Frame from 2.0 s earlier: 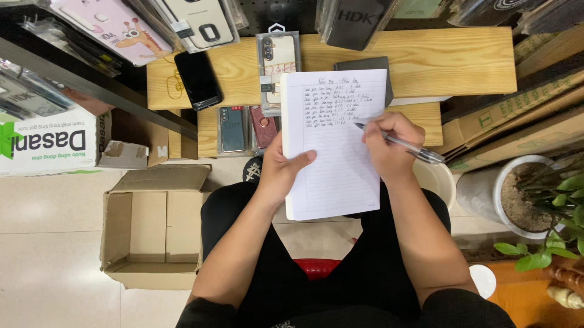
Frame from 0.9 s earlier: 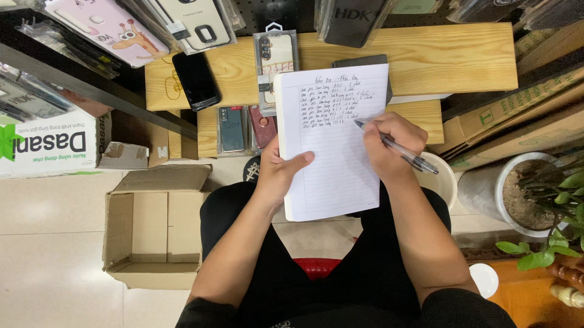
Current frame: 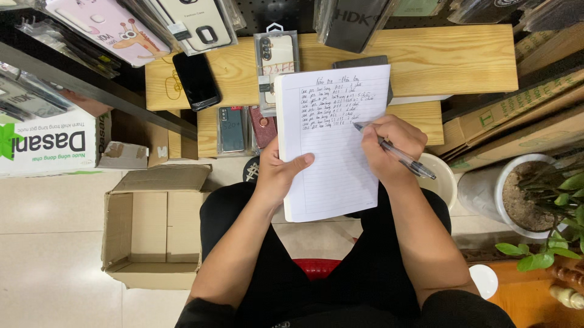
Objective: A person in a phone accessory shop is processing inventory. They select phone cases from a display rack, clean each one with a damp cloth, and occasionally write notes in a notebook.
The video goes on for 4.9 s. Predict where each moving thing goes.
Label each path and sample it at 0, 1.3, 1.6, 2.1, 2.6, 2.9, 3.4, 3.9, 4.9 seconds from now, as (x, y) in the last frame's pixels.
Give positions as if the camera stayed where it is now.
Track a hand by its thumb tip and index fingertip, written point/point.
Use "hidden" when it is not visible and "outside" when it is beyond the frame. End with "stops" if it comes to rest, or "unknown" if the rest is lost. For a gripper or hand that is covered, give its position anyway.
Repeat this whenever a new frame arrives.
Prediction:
white lined notebook: (332, 143) (332, 143) (332, 144) (331, 143) (324, 135) (323, 143) (342, 133) (436, 78) (429, 97)
ballpoint pen: (395, 152) (401, 150) (399, 150) (402, 149) (378, 137) (343, 139) (396, 163) (478, 99) (428, 97)
left hand: (319, 156)/(310, 138) (320, 157)/(311, 141) (319, 157)/(311, 141) (318, 156)/(309, 139) (312, 144)/(302, 129) (319, 151)/(309, 135) (325, 144)/(318, 128) (334, 187)/(335, 168) (338, 191)/(339, 171)
right hand: (367, 123)/(375, 147) (377, 124)/(382, 145) (376, 123)/(381, 145) (377, 123)/(382, 143) (366, 123)/(359, 115) (339, 131)/(313, 131) (378, 165)/(385, 150) (462, 97)/(475, 87) (417, 125)/(429, 104)

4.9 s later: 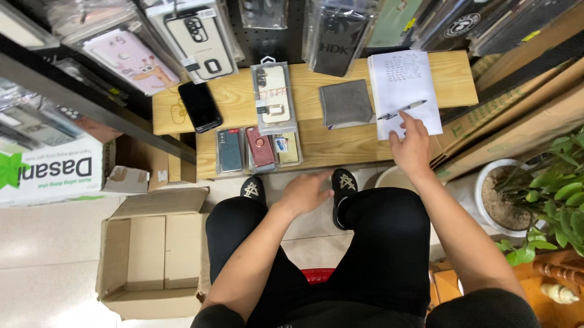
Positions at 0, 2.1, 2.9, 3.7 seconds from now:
boxed white phone case: (274, 97) (245, 228) (179, 282) (165, 281)
left hand: (331, 196)/(331, 178) outside (177, 290)/(176, 264) (161, 281)/(148, 297)
right hand: (396, 135)/(403, 117) (303, 238)/(291, 225) (248, 286)/(245, 266) (283, 279)/(282, 285)

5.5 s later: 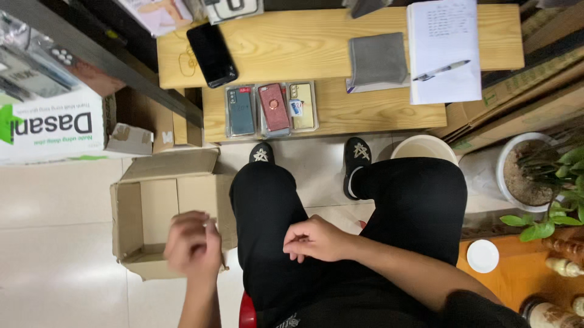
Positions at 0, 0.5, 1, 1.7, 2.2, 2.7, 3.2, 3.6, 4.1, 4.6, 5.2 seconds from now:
boxed gold phone case: (302, 106) (302, 106) (302, 106) (302, 106) (345, 117) (370, 127) (348, 146) (360, 127) (389, 89) (381, 88) (400, 104)
gray cleaning cloth: (378, 60) (378, 60) (378, 60) (378, 60) (378, 60) (378, 60) (378, 60) (378, 60) (378, 60) (378, 60) (428, 95)
red phone case with ring: (274, 108) (274, 108) (326, 106) (340, 105) stops
right hand: (286, 253)/(288, 255) (328, 146)/(330, 152) (307, 138)/(316, 123) (336, 134)/(350, 133) (339, 136)/(347, 135) (372, 132)/(374, 136) (354, 141)/(357, 147) (376, 126)/(373, 128) (413, 135)/(410, 129) (399, 130)/(385, 127) (452, 102)/(433, 112)

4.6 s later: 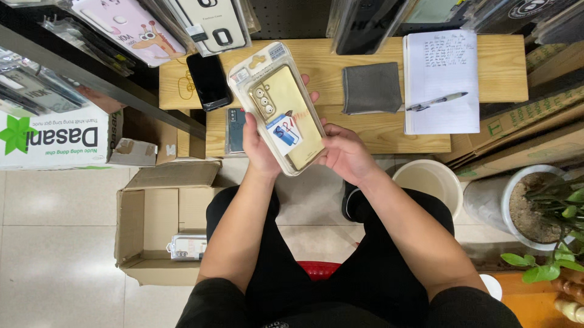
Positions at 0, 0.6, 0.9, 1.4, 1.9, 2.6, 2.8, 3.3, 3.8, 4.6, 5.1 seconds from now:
boxed gold phone case: (279, 109) (285, 123) (285, 116) (310, 123) (322, 138) (254, 100) (264, 106) (314, 142) (286, 111) (322, 143) (302, 122)
gray cleaning cloth: (371, 88) (371, 89) (375, 94) (334, 107) (338, 102) (287, 167) (328, 140) (321, 116) (297, 159) (335, 103) (307, 141)
left hand: (245, 114)/(285, 78) (251, 114)/(304, 91) (251, 101)/(305, 87) (299, 104)/(322, 99) (318, 117)/(345, 117) (216, 94)/(265, 77) (241, 97)/(271, 89) (302, 112)/(331, 110) (251, 101)/(303, 95) (308, 116)/(342, 124) (270, 103)/(322, 108)
right hand: (324, 136)/(314, 135) (384, 93)/(376, 105) (383, 92)/(389, 94) (322, 125)/(340, 129) (327, 134)/(334, 90) (297, 193)/(272, 167) (347, 144)/(338, 126) (315, 161)/(305, 116) (285, 204)/(269, 171) (334, 141)/(326, 95) (291, 185)/(278, 152)

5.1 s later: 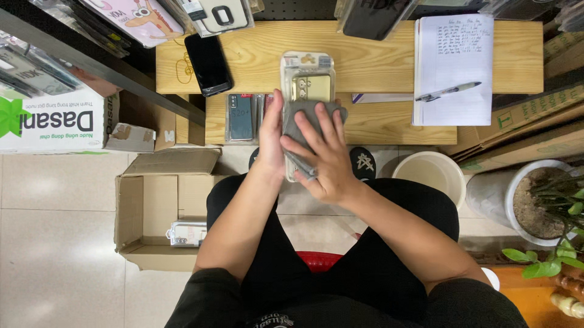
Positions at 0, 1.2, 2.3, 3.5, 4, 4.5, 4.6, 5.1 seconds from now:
boxed gold phone case: (308, 111) (307, 117) (290, 107) (257, 107) (263, 110) (275, 111) (271, 110) (262, 103)
gray cleaning cloth: (312, 132) (325, 130) (357, 121) (288, 155) (297, 143) (304, 146) (310, 144) (338, 132)
left hand: (274, 91)/(329, 97) (298, 104)/(304, 80) (291, 92)/(278, 70) (230, 81)/(257, 83) (226, 84)/(267, 77) (238, 83)/(289, 78) (233, 82)/(284, 74) (220, 82)/(266, 69)
right hand: (293, 177)/(281, 143) (335, 149)/(318, 114) (386, 111)/(365, 98) (291, 182)/(272, 163) (303, 178)/(280, 168) (314, 176)/(291, 174) (321, 171)/(297, 169) (346, 141)/(330, 127)

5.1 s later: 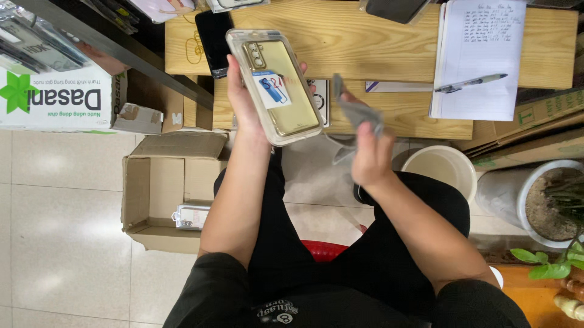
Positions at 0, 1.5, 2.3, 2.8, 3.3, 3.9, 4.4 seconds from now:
boxed gold phone case: (275, 87) (330, 89) (270, 71) (267, 85) (291, 97) (331, 100) (355, 112)
gray cleaning cloth: (354, 120) (335, 123) (367, 120) (354, 134) (352, 135) (382, 116) (411, 105)
left hand: (231, 62)/(281, 50) (300, 86)/(336, 82) (242, 73)/(265, 34) (270, 131)/(242, 55) (300, 157)/(269, 68) (329, 116)/(332, 87) (363, 128)/(366, 114)
right hand: (362, 131)/(345, 115) (298, 163)/(293, 125) (406, 110)/(384, 100) (382, 117)/(359, 113) (373, 102)/(353, 102) (408, 89)/(389, 93) (447, 75)/(421, 74)

